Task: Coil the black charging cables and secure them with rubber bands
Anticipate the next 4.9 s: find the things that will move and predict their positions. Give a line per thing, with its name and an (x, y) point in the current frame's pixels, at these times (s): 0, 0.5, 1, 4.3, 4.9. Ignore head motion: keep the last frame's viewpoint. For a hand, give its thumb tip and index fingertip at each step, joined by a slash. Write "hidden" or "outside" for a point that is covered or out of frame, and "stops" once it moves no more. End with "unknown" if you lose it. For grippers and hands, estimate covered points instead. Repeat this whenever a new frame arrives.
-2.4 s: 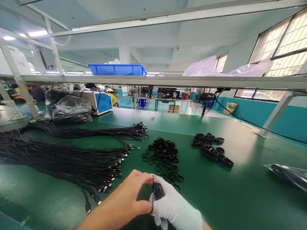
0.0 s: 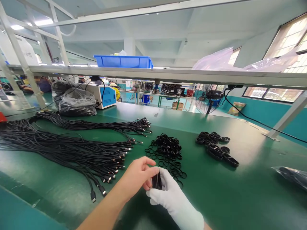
black charging cable: (157, 181) (155, 183) (152, 191) hidden (235, 155)
black charging cable: hidden hidden hidden (90, 163) (155, 194)
left hand: (156, 168)/(155, 167) (157, 186)/(152, 188) (144, 183)/(154, 181) (94, 154)/(99, 152) (149, 186)/(156, 183)
right hand: (148, 192)/(150, 173) (150, 200)/(149, 182) (151, 213)/(143, 185) (168, 175)/(171, 164) (151, 208)/(133, 229)

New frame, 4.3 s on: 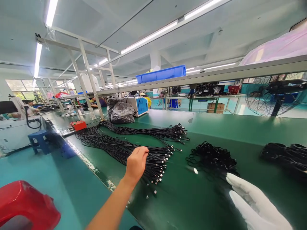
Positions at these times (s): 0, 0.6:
black charging cable: (143, 160) (215, 205)
left hand: (145, 153)/(148, 152) (206, 193)/(215, 193)
right hand: (228, 188)/(228, 176) (214, 218)/outside

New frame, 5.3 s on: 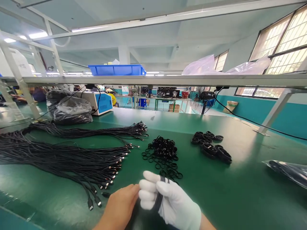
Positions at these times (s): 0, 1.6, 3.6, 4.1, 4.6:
black charging cable: (160, 195) (159, 207) (171, 220) (157, 217) (156, 207)
left hand: (138, 194)/(143, 200) (157, 202)/(152, 198) (161, 213)/(169, 212) (148, 204)/(159, 208) (150, 198)/(161, 202)
right hand: (162, 188)/(152, 182) (160, 227)/outside unknown

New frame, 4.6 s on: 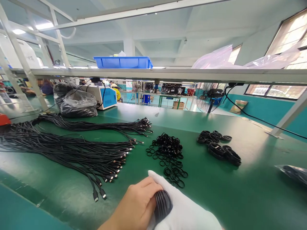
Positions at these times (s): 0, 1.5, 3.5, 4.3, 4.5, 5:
black charging cable: (163, 205) (156, 200) (155, 211) (170, 176) (169, 178) (165, 185)
black rubber band: hidden hidden (157, 179) (160, 183) (161, 185) (154, 188)
left hand: (156, 195)/(168, 200) (145, 191)/(157, 185) (155, 168)/(159, 172) (160, 181)/(156, 187) (159, 186)/(157, 191) (148, 194)/(155, 189)
right hand: (151, 215)/(142, 184) (147, 222)/(142, 214) (147, 219)/(142, 217) (164, 181)/(163, 174) (165, 184)/(165, 179) (156, 201)/(152, 175)

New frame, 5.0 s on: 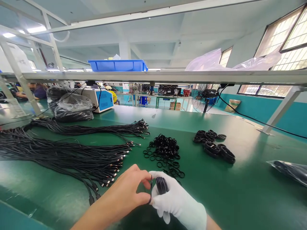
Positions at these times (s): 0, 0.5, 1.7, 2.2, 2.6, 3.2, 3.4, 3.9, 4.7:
black charging cable: (162, 187) (157, 191) (166, 188) (165, 187) (158, 193) (152, 181) (152, 184) (151, 190) (155, 189)
black rubber band: (151, 190) (160, 208) (156, 195) (159, 189) (157, 191) hidden hidden hidden (154, 187)
left hand: (144, 196)/(152, 191) (161, 216)/(159, 194) (148, 196)/(152, 208) (158, 185)/(154, 180) (154, 183)/(161, 176) (155, 183)/(150, 186) (157, 185)/(150, 189) (142, 185)/(153, 178) (149, 185)/(155, 169)
right hand: (153, 203)/(148, 177) (145, 214)/(157, 162) (168, 216)/(160, 185) (164, 208)/(154, 181) (163, 187)/(145, 192) (149, 194)/(145, 178) (146, 201)/(144, 184) (148, 212)/(141, 186) (162, 180)/(141, 195)

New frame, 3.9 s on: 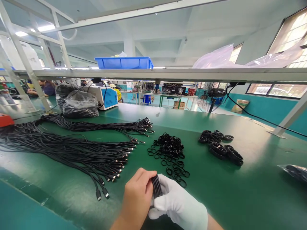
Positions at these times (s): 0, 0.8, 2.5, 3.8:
black charging cable: (156, 187) (161, 186) (233, 148) hidden
left hand: (147, 181)/(158, 175) (154, 182)/(160, 167) (154, 172)/(154, 177) (95, 153)/(95, 148)
right hand: (154, 208)/(147, 183) (168, 178)/(147, 191) (234, 133)/(237, 132) (156, 181)/(157, 171)

